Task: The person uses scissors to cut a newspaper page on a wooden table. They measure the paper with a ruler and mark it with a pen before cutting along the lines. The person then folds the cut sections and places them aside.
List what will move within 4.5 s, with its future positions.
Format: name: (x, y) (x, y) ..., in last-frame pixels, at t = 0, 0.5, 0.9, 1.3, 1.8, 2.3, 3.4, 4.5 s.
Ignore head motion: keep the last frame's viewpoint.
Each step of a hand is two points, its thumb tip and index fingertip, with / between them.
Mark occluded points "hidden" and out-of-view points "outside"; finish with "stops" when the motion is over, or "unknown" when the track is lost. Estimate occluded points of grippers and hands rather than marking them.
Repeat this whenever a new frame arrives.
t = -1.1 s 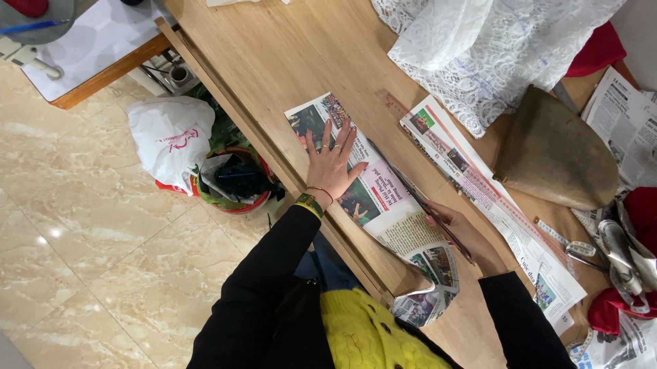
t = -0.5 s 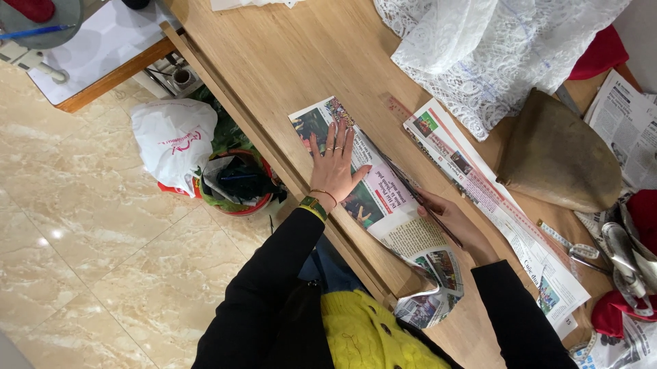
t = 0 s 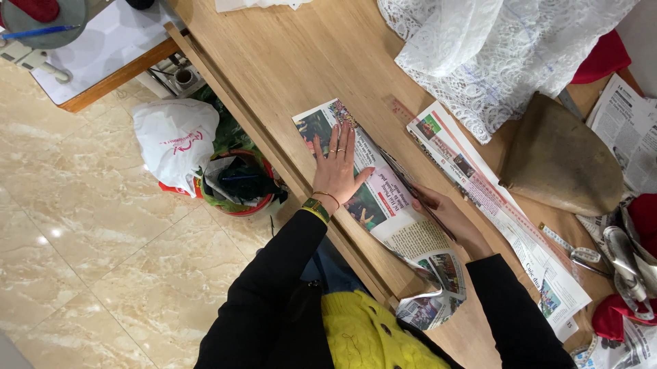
large metal scissors: (413, 191) (408, 188) (393, 174) (389, 172) (387, 167) (381, 157) (483, 312) (562, 327)
newspaper pattern piece with colour photos: (387, 208) (382, 207) (381, 206) (378, 205) (378, 203) (385, 200) (415, 226) (415, 226)
long newspaper offcut: (499, 211) (499, 211) (499, 211) (499, 211) (499, 211) (499, 211) (499, 211) (511, 206)
left hand: (374, 167)/(353, 130) (369, 165)/(350, 130) (365, 164)/(348, 132) (366, 163)/(347, 132) (365, 164)/(348, 132) (367, 162)/(349, 131) (411, 209)/(420, 199) (481, 174)/(481, 175)
right hand: (406, 202)/(407, 182) (403, 201)/(404, 179) (393, 192)/(395, 170) (388, 188)/(391, 166) (383, 183)/(385, 161) (382, 175)/(384, 158) (489, 344)/(509, 324) (544, 254)/(546, 244)

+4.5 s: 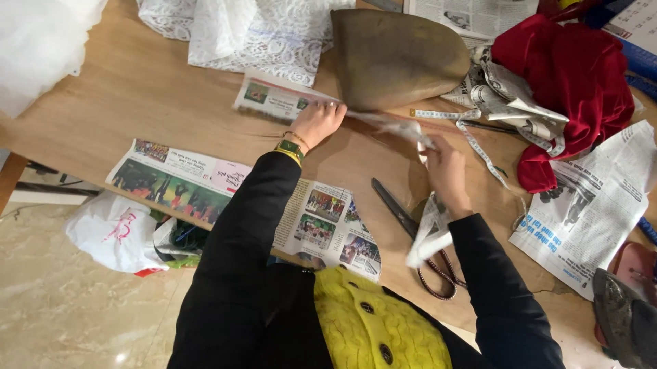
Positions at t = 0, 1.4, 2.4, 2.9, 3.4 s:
newspaper pattern piece with colour photos: (234, 201) (234, 208) (279, 187) (403, 104) (519, 47)
long newspaper offcut: (380, 123) (129, 251) (161, 229) stops
left hand: (334, 112)/(336, 112) (84, 251)/(94, 248) (267, 205)/(255, 167) (261, 186)/(236, 157) (252, 177)/(235, 149)
right hand: (426, 150)/(420, 140) (169, 238)/(160, 197) (387, 192)/(400, 173) (502, 93)/(510, 92) (559, 87)/(589, 68)

